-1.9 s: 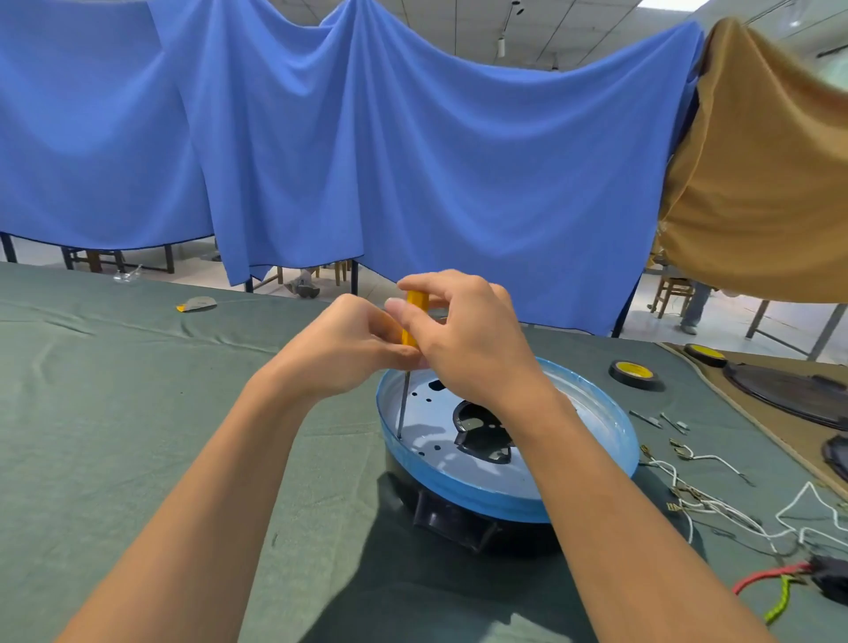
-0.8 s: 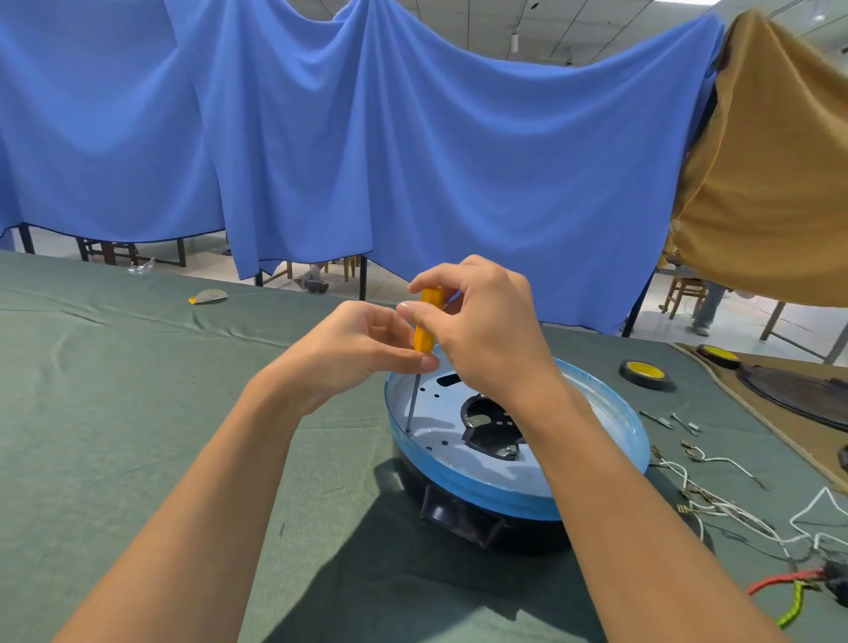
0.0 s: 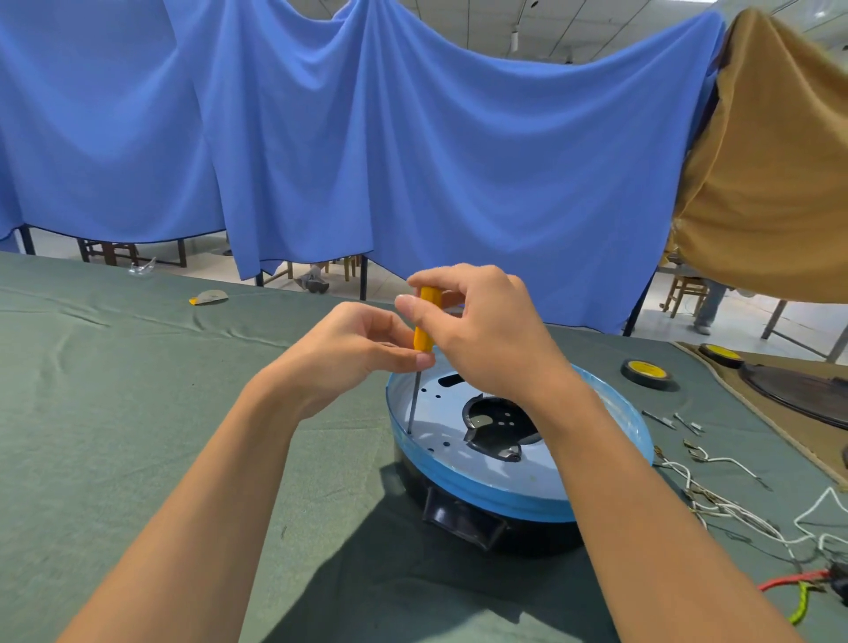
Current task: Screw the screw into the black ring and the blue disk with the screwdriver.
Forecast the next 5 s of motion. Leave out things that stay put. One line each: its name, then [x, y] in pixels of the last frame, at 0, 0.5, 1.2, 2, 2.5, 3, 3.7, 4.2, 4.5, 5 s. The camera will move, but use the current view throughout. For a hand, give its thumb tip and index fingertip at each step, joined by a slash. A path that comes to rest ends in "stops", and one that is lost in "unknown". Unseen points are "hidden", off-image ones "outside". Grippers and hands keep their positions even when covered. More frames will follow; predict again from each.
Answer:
left hand: [430, 366]/[422, 359] [430, 367]/[437, 360] [423, 368]/[433, 361] [438, 370]/[434, 354] [427, 361]/[430, 357] [428, 363]/[435, 353] [428, 365]/[432, 352] [434, 363]/[428, 355] [437, 356]/[433, 342] [433, 365]/[424, 358]
right hand: [399, 298]/[402, 284] [410, 305]/[398, 279] [407, 300]/[395, 279] [402, 293]/[418, 297] [405, 300]/[400, 279] [408, 295]/[405, 284] [405, 303]/[403, 296] [399, 294]/[405, 289] [399, 299]/[406, 296] [405, 301]/[400, 290]

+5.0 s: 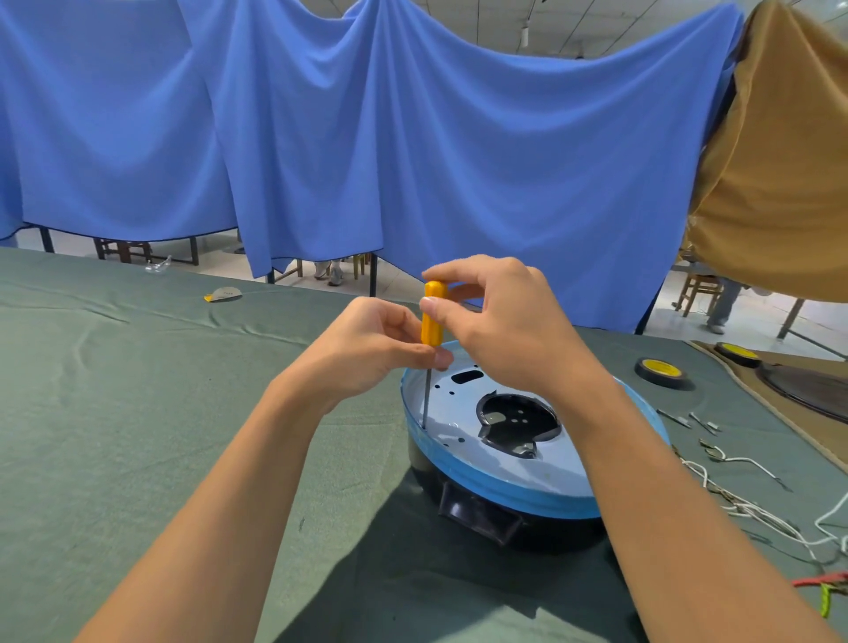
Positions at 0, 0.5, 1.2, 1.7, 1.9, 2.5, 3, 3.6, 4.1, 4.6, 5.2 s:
left hand: [448, 361]/[439, 354] [439, 357]/[449, 355] [449, 365]/[445, 362] [445, 361]/[457, 357] [451, 359]/[437, 353] [450, 359]/[459, 356] [458, 359]/[445, 358] [450, 350]/[452, 334] [453, 349]/[449, 333] [445, 347]/[450, 342] [458, 356]/[450, 345]
right hand: [421, 297]/[416, 286] [436, 301]/[414, 286] [424, 295]/[418, 282] [424, 291]/[426, 291] [419, 281]/[438, 301] [427, 296]/[425, 283] [419, 286]/[435, 290] [434, 294]/[428, 283] [428, 280]/[433, 297] [434, 290]/[422, 281] [419, 290]/[430, 294]

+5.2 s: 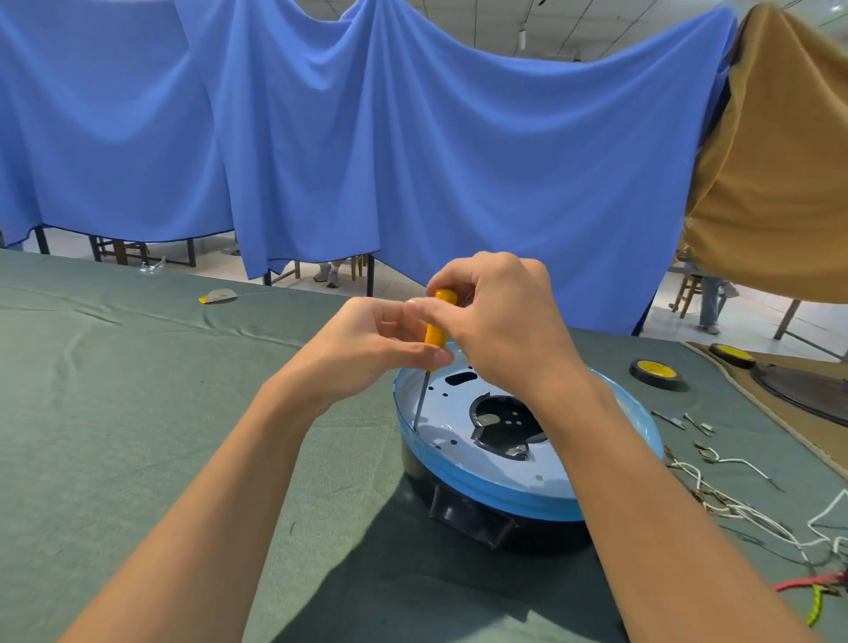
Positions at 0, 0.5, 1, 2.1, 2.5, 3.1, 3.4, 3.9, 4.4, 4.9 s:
yellow-handled screwdriver: [435, 339] [431, 342] [433, 344] [427, 342] [431, 342] [432, 346] [428, 354] [405, 348] [424, 351] [429, 353]
left hand: [449, 358]/[442, 347] [434, 362]/[433, 355] [434, 367]/[446, 363] [441, 363]/[430, 360] [436, 361]/[433, 361] [435, 368]/[449, 362] [429, 401]/[433, 376] [412, 395]/[425, 373] [428, 397]/[433, 391] [436, 398]/[433, 398]
right hand: [411, 292]/[421, 296] [410, 303]/[410, 289] [421, 299]/[412, 281] [409, 294]/[410, 292] [413, 297]/[416, 291] [414, 304]/[407, 287] [385, 308]/[441, 315] [396, 320]/[377, 308] [394, 322]/[439, 311] [422, 307]/[455, 327]

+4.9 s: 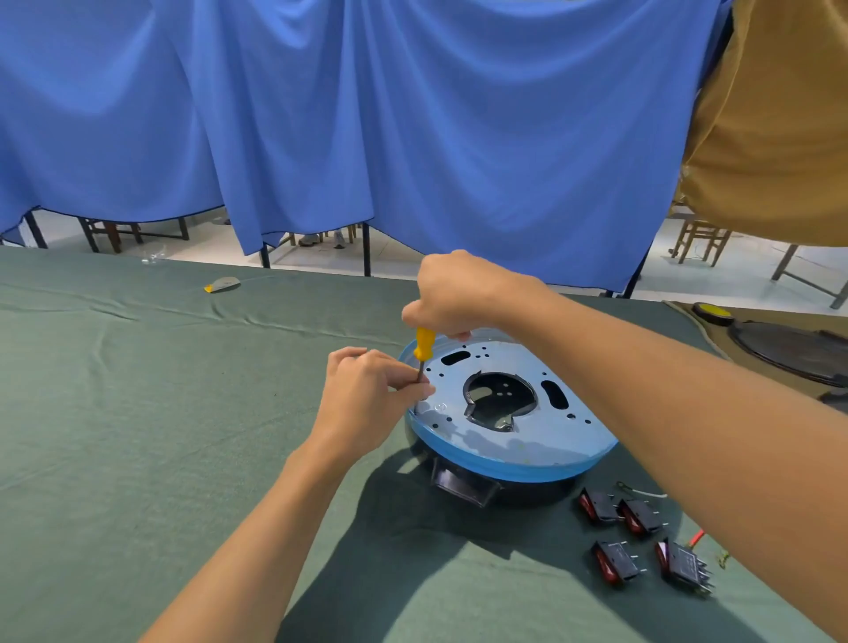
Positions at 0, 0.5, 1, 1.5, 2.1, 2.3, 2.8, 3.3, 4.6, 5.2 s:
yellow-handled screwdriver: [424, 346] [425, 354] [422, 358] [416, 355] [422, 351] [421, 352] [423, 355] [415, 363] [427, 355] [421, 357]
left hand: [433, 384]/[430, 383] [430, 374]/[435, 384] [421, 370]/[426, 384] [421, 368]/[428, 376] [430, 376]/[427, 376] stops
right hand: [416, 306]/[445, 324] [424, 312]/[444, 329] [409, 346]/[433, 337] [406, 327]/[418, 323] [406, 320]/[423, 310] [405, 334]/[431, 326] [399, 342]/[430, 333] [402, 342]/[416, 327] [416, 320]/[440, 332] [417, 327]/[422, 321]

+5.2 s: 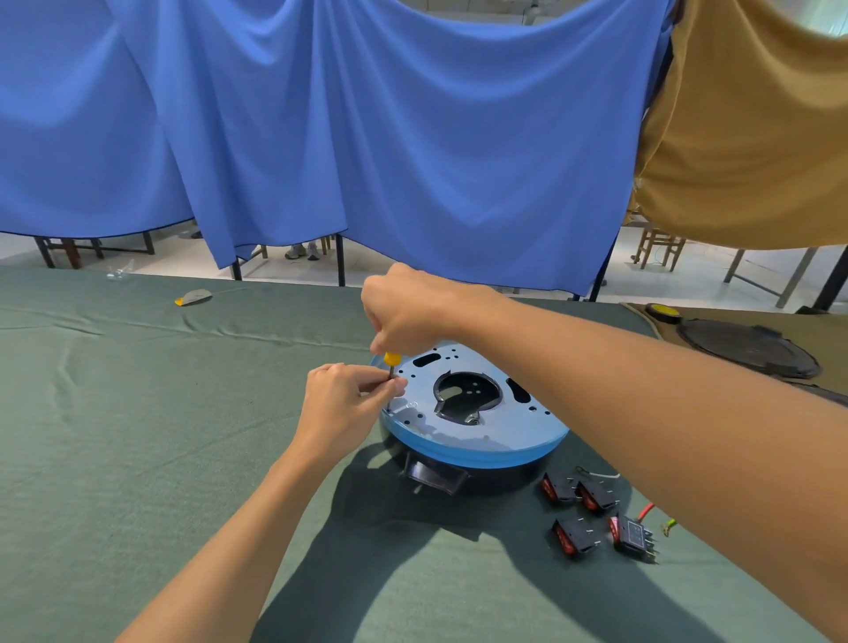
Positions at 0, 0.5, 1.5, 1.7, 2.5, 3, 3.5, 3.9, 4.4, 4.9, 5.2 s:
yellow-handled screwdriver: [392, 358] [390, 355] [396, 340] [399, 358] [393, 366] [406, 360] [388, 357] [393, 359] [394, 368] [390, 363] [394, 360]
left hand: [400, 377]/[400, 385] [401, 378]/[402, 376] [398, 376]/[401, 388] [401, 378]/[402, 382] [400, 377]/[403, 374] [358, 369]/[356, 347] [369, 375]/[374, 352] [372, 376]/[369, 357] [372, 377]/[394, 387] [373, 373]/[393, 382] [372, 375]/[376, 410]
right hand: [387, 330]/[392, 323] [380, 323]/[395, 320] [386, 352]/[406, 341] [395, 336]/[396, 337] [392, 346]/[403, 339] [389, 354]/[410, 346] [390, 333]/[390, 345] [403, 341]/[398, 332] [392, 353]/[406, 348] [400, 359]/[401, 353] [380, 360]/[392, 361]

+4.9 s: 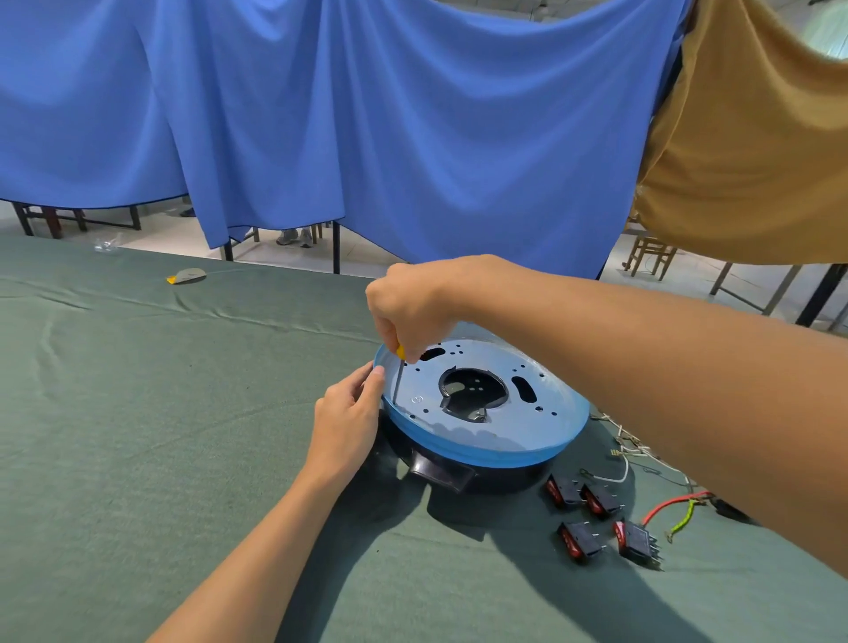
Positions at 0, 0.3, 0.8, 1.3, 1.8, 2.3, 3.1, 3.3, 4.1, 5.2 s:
yellow-handled screwdriver: [400, 354] [403, 352] [482, 359] [553, 365] [544, 347] [556, 362] [522, 373] [522, 367] [544, 391] [551, 425]
blue disk with black ring: [478, 404] [478, 404] [477, 403] [480, 391] [440, 254] [428, 366] [418, 380] [418, 381] [367, 383] [418, 367]
left hand: [379, 364]/[400, 375] [377, 366]/[379, 402] [394, 396]/[392, 405] [401, 374]/[406, 379] [445, 304]/[398, 233] [454, 428]/[456, 378] [434, 406]/[413, 391] [434, 401]/[415, 396] [439, 387]/[438, 376] [484, 358]/[479, 357]
right hand: [410, 351]/[413, 345] [389, 350]/[401, 352] [492, 337]/[504, 361] [552, 356]/[544, 383] [549, 344]/[530, 359] [563, 356]/[542, 368] [525, 374]/[512, 384] [526, 366]/[517, 379] [527, 376]/[537, 379] [622, 387]/[599, 377]

